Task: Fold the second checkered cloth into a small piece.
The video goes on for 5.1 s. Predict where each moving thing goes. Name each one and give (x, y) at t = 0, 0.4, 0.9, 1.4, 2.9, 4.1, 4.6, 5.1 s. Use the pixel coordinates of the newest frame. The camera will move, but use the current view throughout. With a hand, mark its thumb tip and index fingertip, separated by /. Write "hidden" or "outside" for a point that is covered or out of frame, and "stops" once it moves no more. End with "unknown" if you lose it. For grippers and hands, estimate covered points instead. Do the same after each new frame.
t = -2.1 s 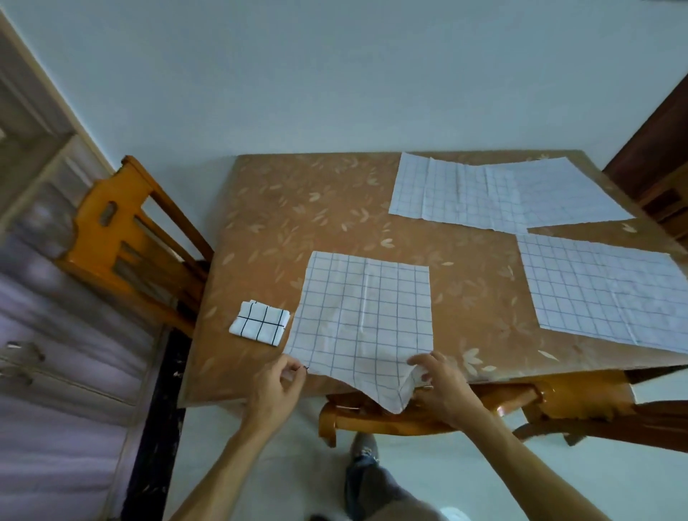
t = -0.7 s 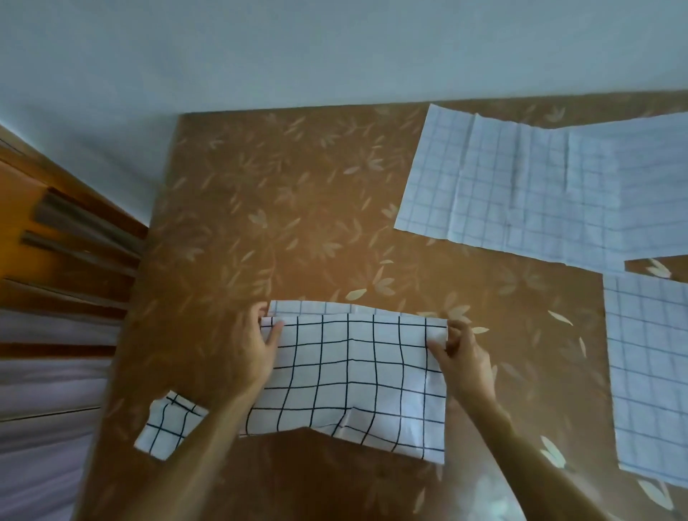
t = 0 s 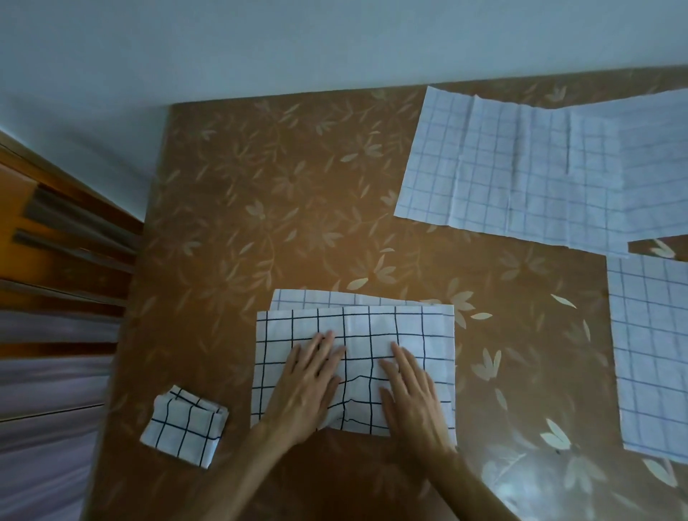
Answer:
white checkered cloth: (356, 363) (360, 360) (358, 357) (359, 358) (359, 390) (336, 443) (298, 460) (288, 476)
left hand: (335, 375)/(338, 342) (341, 351)/(345, 321) (320, 376)/(314, 343) (329, 392)/(310, 344) (260, 430)/(253, 407) outside/(324, 473) (326, 512)/(322, 517) outside
right hand: (386, 387)/(384, 361) (387, 392)/(400, 354) (384, 388)/(400, 352) (355, 397)/(366, 359) (439, 457)/(450, 470) (429, 503)/(449, 468) (424, 494)/(451, 440) (370, 502)/(386, 427)

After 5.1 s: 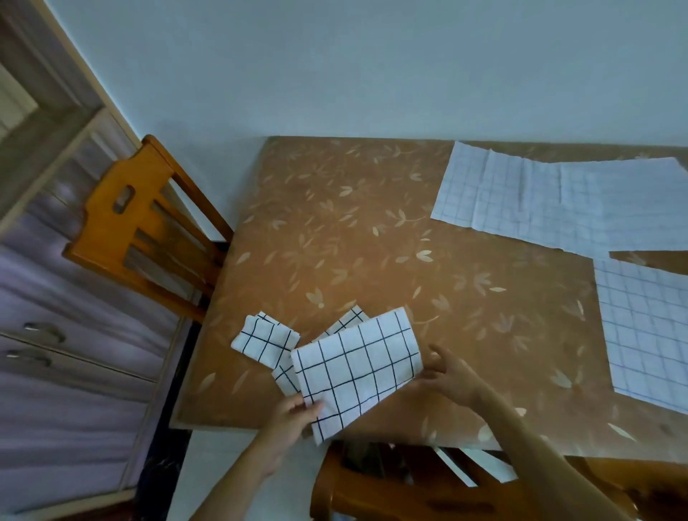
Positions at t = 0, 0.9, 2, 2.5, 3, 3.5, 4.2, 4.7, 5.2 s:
white checkered cloth: (353, 368) (337, 379) (362, 357) (372, 372) (370, 373) (372, 371) stops
left hand: (329, 404)/(322, 410) (297, 422)/(291, 428) (353, 412)/(354, 409) (342, 404)/(340, 379) (340, 389)/(339, 397) (343, 382)/(337, 394) (334, 374)/(329, 385) (373, 378)/(376, 349) (373, 376)/(366, 345)
right hand: (416, 390)/(426, 346) (387, 358)/(390, 345) (387, 407)/(375, 392) (420, 406)/(402, 398) (413, 395)/(415, 387) (411, 386)/(420, 385) (412, 365)/(428, 379) (413, 367)/(427, 383) (382, 376)/(399, 347)

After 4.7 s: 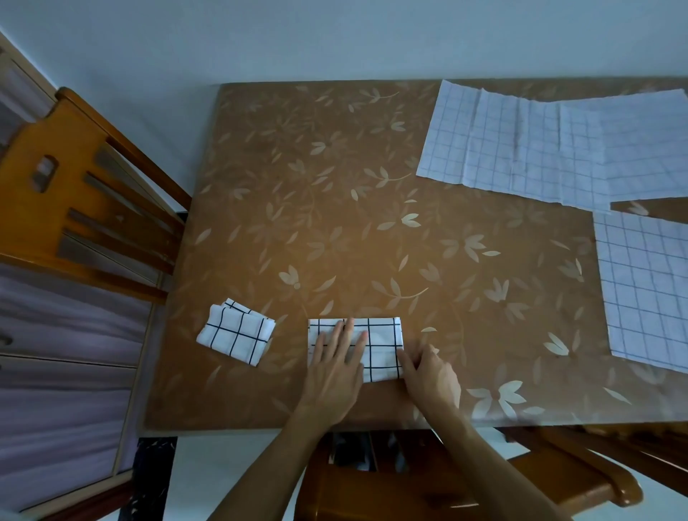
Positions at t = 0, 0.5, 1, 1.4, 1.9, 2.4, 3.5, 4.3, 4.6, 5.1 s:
white checkered cloth: (357, 348) (358, 350) (357, 351) (363, 351) (381, 336) (379, 364) (385, 360) stops
left hand: (360, 363)/(361, 331) (360, 361)/(350, 327) (356, 370)/(337, 324) (359, 372)/(341, 322) (364, 403)/(371, 366) (347, 404)/(357, 390) (359, 376)/(356, 362) (357, 362)/(348, 367) (358, 380)/(371, 362) (364, 386)/(367, 356)
right hand: (403, 348)/(418, 363) (370, 359)/(386, 326) (377, 351)/(394, 319) (386, 335)/(398, 314) (406, 357)/(416, 344) (405, 382)/(414, 358) (409, 378)/(407, 381) (410, 370)/(420, 376) (410, 370)/(420, 375) (396, 380)/(392, 349)

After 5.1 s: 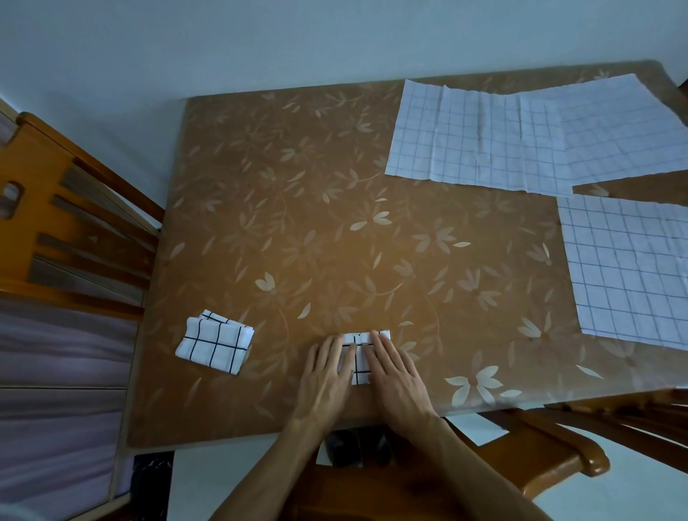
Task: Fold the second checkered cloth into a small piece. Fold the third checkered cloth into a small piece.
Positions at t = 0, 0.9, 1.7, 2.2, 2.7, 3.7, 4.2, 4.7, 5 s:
white checkered cloth: (360, 357) (361, 356) (350, 345) (351, 345) stops
left hand: (345, 384)/(347, 355) (350, 370)/(328, 342) (329, 360)/(319, 363) (329, 366)/(325, 367) (335, 367)/(346, 345) (334, 358)/(335, 329) (357, 337)/(361, 334) (488, 343)/(488, 341) (635, 368)/(628, 370)
right hand: (375, 376)/(370, 346) (392, 370)/(402, 362) (365, 400)/(357, 356) (360, 407)/(356, 360) (363, 394)/(357, 361) (369, 366)/(373, 334) (412, 346)/(409, 325) (587, 362)/(578, 336) outside

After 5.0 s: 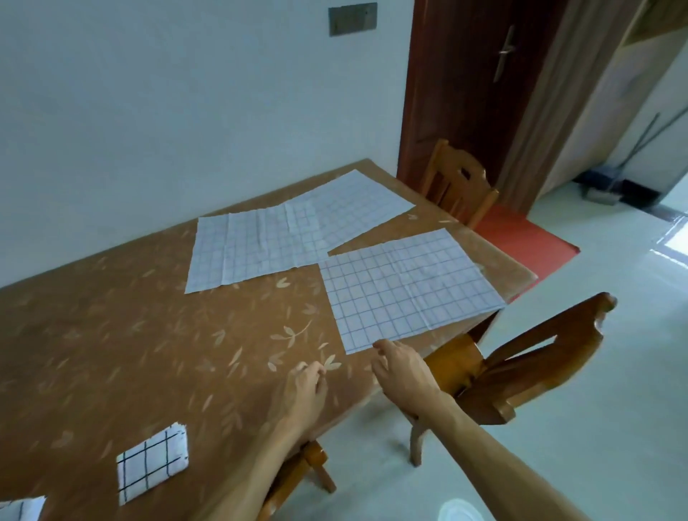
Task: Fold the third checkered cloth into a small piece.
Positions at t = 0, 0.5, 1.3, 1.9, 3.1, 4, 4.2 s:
white checkered cloth: (406, 288) (407, 287) (405, 291) (370, 321) (287, 362) (270, 343) (299, 352)
left hand: (323, 370)/(326, 373) (364, 343)/(374, 337) (365, 313)/(355, 321) (343, 384)/(324, 363) (189, 379)/(183, 381) (182, 403)/(178, 396) (213, 416)/(215, 408)
right hand: (377, 352)/(374, 342) (420, 329)/(416, 321) (395, 326)/(385, 301) (360, 349)/(355, 346) (312, 307)/(302, 295) (320, 319)/(325, 323) (350, 348)/(360, 348)

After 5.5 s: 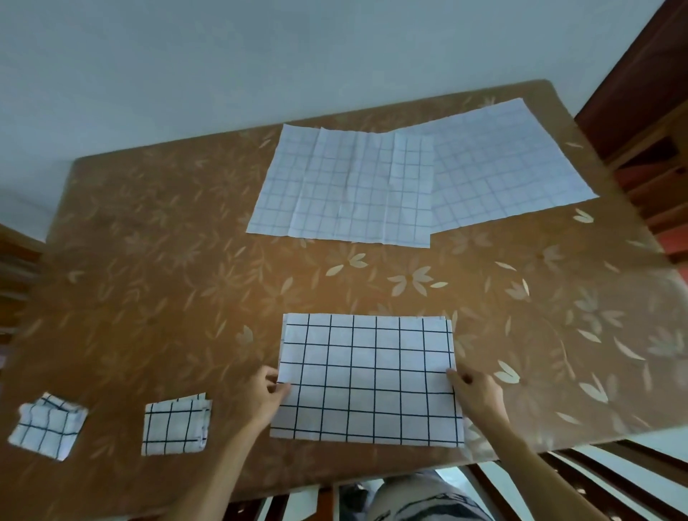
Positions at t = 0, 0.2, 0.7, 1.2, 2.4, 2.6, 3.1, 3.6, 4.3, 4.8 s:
white checkered cloth: (367, 378) (367, 378) (363, 381) (359, 383) (292, 445) (294, 433) (287, 419) (287, 415) (290, 410) (288, 409)
left hand: (290, 382)/(280, 376) (288, 376)/(280, 376) (387, 427)/(391, 413) (401, 459)/(401, 447) (253, 480)/(256, 467) (250, 466)/(253, 452) (243, 448)/(243, 442) (242, 461)/(223, 446) (281, 456)/(273, 423) (287, 440)/(268, 402)
right hand: (451, 370)/(453, 389) (450, 370)/(452, 386) (452, 394)/(457, 394) (450, 442)/(444, 434) (371, 473)/(356, 462) (353, 443)/(357, 443) (347, 414)/(349, 409) (345, 399)/(353, 404) (344, 387)/(356, 395) (298, 420)/(283, 397)

